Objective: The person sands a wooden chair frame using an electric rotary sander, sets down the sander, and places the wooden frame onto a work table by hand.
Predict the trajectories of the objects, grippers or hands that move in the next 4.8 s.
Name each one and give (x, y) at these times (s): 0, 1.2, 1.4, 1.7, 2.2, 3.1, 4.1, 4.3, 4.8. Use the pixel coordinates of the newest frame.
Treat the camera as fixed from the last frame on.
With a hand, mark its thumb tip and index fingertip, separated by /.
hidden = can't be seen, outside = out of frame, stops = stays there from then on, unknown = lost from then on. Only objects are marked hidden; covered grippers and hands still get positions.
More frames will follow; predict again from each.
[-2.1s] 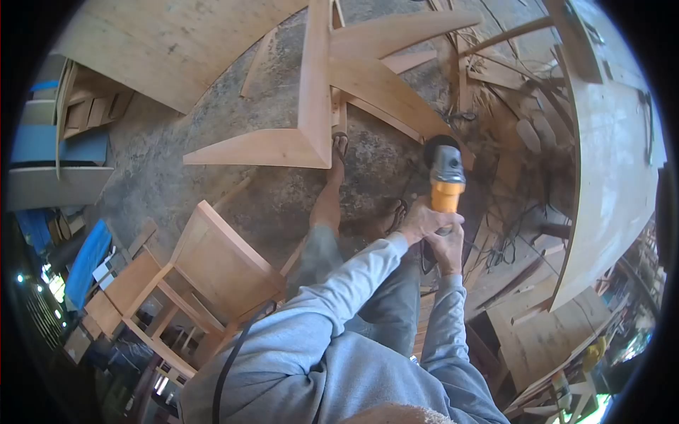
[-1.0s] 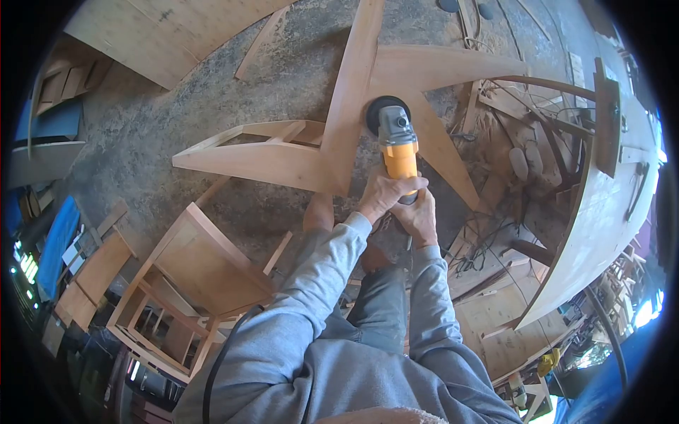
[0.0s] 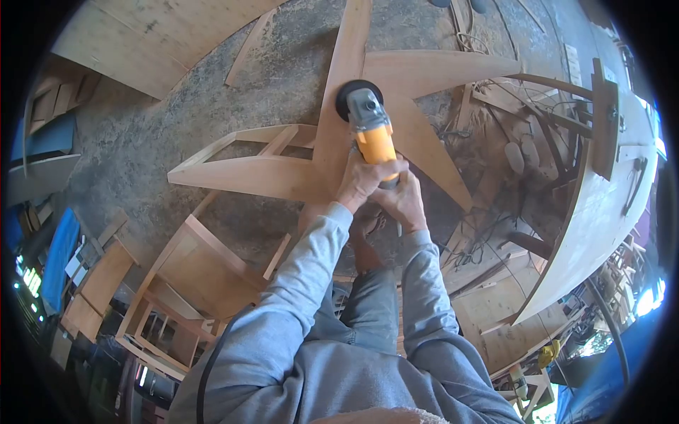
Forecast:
orange and grey electric rotary sander: (372, 134) (399, 84) (381, 98) (366, 137) (355, 204) (349, 226) (371, 93) (367, 140) (343, 221)
left hand: (405, 164)/(398, 155) (428, 119)/(415, 113) (410, 130)/(398, 117) (396, 171)/(383, 154) (381, 232)/(374, 223) (377, 248)/(373, 239) (402, 123)/(390, 116) (394, 174)/(383, 165) (372, 240)/(366, 229)
right hand: (369, 187)/(382, 166) (382, 137)/(398, 128) (371, 153)/(386, 139) (358, 192)/(373, 175) (352, 250)/(364, 228) (351, 269)/(363, 239) (361, 148)/(376, 133) (358, 195)/(370, 175) (347, 262)/(359, 228)

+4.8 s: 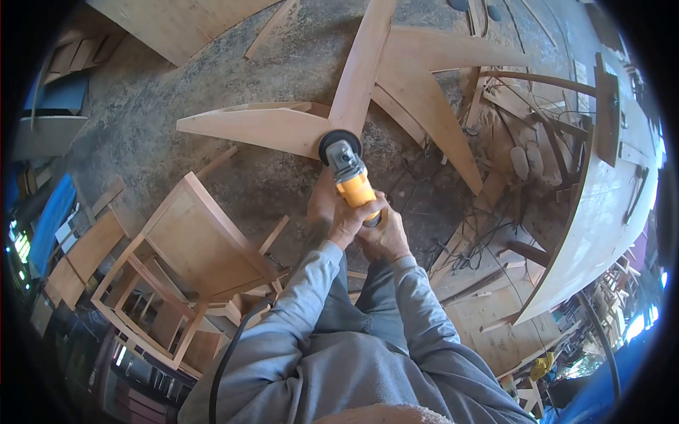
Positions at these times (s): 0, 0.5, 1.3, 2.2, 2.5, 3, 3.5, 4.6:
orange and grey electric rotary sander: (353, 181) (383, 78) outside (346, 192) (375, 113) (421, 141) (470, 223) (422, 117)
left hand: (383, 202)/(376, 193) (415, 103)/(403, 105) outside (376, 212)/(370, 202) (401, 144)/(389, 137) (440, 173)/(429, 161) (470, 252)/(461, 239) (438, 149)/(428, 140)
right hand: (353, 225)/(369, 192) (377, 131)/(390, 118) (400, 6)/(407, 10) (349, 234)/(363, 202) (365, 165)/(381, 145) (400, 184)/(416, 173) (438, 243)/(448, 240) (395, 157)/(407, 148)

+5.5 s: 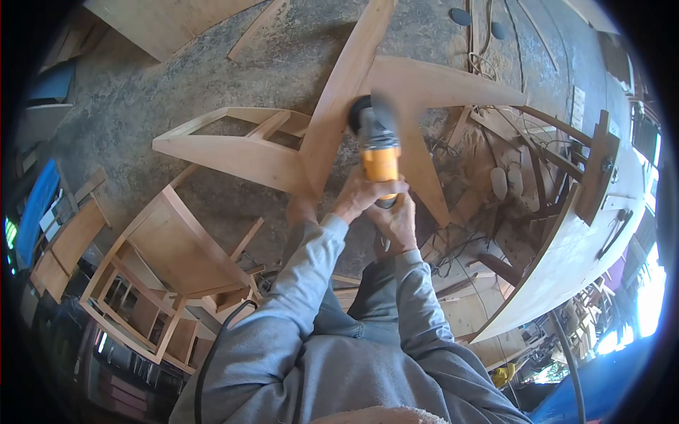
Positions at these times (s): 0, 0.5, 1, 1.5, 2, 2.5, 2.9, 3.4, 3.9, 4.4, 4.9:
orange and grey electric rotary sander: (380, 152) (378, 136) (385, 104) (363, 113) (452, 115) (516, 133) (492, 133) (367, 105) (455, 106) (523, 128) (493, 118)
left hand: (404, 184)/(396, 173) (407, 168)/(397, 149) (418, 137)/(404, 125) (400, 141)/(390, 132) (479, 149)/(465, 139) (518, 171)/(520, 150) (507, 169)/(494, 152) (404, 132)/(395, 127) (482, 140)/(468, 130) (534, 161)/(525, 148) (505, 149)/(495, 135)
right hand: (363, 201)/(382, 178) (366, 187)/(387, 162) (374, 158)/(391, 147) (367, 167)/(385, 138) (445, 165)/(452, 156) (496, 166)/(508, 156) (470, 174)/(481, 161) (375, 162)/(389, 129) (447, 157)/(454, 144) (499, 160)/(511, 153) (476, 160)/(484, 147)

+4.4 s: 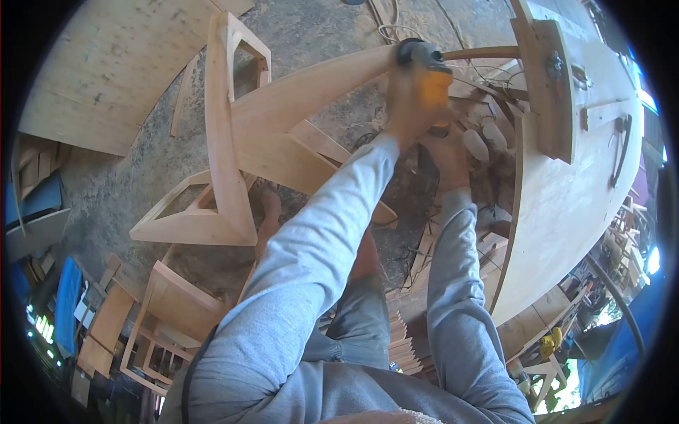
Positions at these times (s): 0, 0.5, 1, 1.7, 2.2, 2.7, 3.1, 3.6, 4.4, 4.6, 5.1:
orange and grey electric rotary sander: (430, 81) (377, 92) (272, 157) (448, 89) (277, 155) (281, 160) (349, 133) (300, 141) (358, 101) (237, 154) (364, 78)
left hand: (455, 113)/(444, 101) (407, 118)/(396, 107) (311, 170)/(307, 163) (464, 123)/(452, 115) (317, 173)/(313, 166) (309, 185)/(307, 177) (378, 165)/(370, 153) (333, 168)/(325, 160) (385, 134)/(375, 120) (273, 168)/(267, 158) (397, 107)/(387, 91)
right hand: (418, 131)/(433, 115) (373, 149)/(385, 128) (298, 206)/(306, 170) (433, 140)/(446, 130) (298, 208)/(309, 173) (283, 214)/(301, 187) (344, 189)/(361, 171) (302, 198)/(320, 175) (346, 158)/(355, 143) (256, 199)/(268, 165) (357, 132)/(377, 113)

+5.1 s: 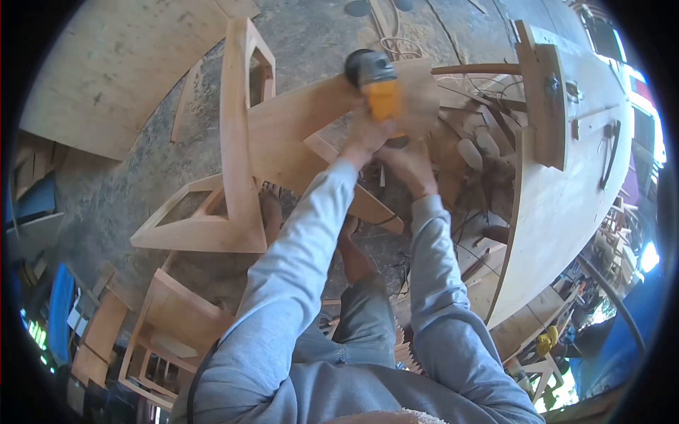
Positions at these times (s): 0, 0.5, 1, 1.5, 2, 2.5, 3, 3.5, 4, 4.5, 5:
orange and grey electric rotary sander: (381, 92) (329, 126) (287, 179) (292, 196) (391, 252) (312, 209) (354, 217) (395, 258) (290, 215) (330, 231) (405, 262)
left hand: (411, 121)/(400, 105) (360, 160)/(350, 150) (312, 212)/(312, 200) (313, 223)/(309, 212) (396, 285)/(393, 272) (329, 245)/(325, 230) (363, 252)/(359, 239) (393, 288)/(390, 273) (308, 245)/(305, 229) (344, 264)/(341, 245) (402, 291)/(397, 274)
right hand: (374, 143)/(390, 125) (321, 182)/(336, 162) (283, 229)/(303, 204) (288, 244)/(307, 219) (364, 282)/(375, 273) (297, 252)/(317, 229) (330, 256)/(348, 241) (363, 283)/(375, 276) (280, 257)/(301, 232) (311, 268)/(331, 249) (374, 285)/(384, 276)

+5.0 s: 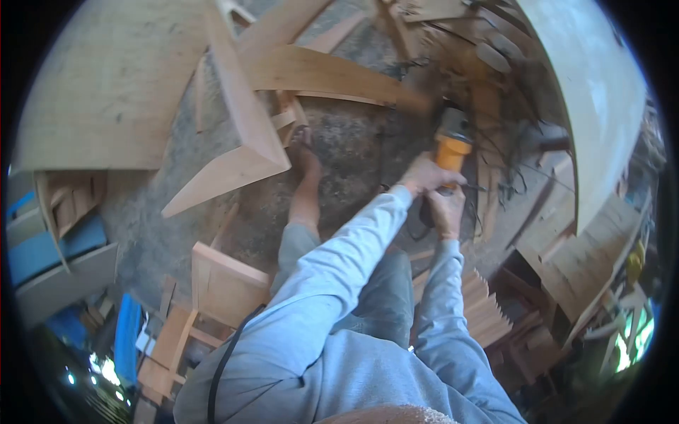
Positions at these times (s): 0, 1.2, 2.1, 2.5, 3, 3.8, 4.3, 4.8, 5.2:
orange and grey electric rotary sander: (452, 146) (291, 171) (262, 92) (232, 36) outside (460, 22) (306, 20) (276, 54) (280, 96)
left hand: (461, 181)/(450, 167) (324, 178)/(321, 172) (289, 92)/(292, 95) (252, 28)/(255, 35) (217, 5)/(227, 13) (283, 90)/(246, 83) (323, 50)/(313, 64) (305, 37)/(305, 43) (305, 69)/(305, 71)
right hand: (426, 185)/(436, 177) (305, 209)/(312, 173) (277, 131)/(288, 101) (244, 68)/(260, 52) (229, 10)/(243, 5) (482, 67)/(490, 52) (340, 46)/(342, 29) (316, 70)/(310, 52) (323, 96)/(305, 75)

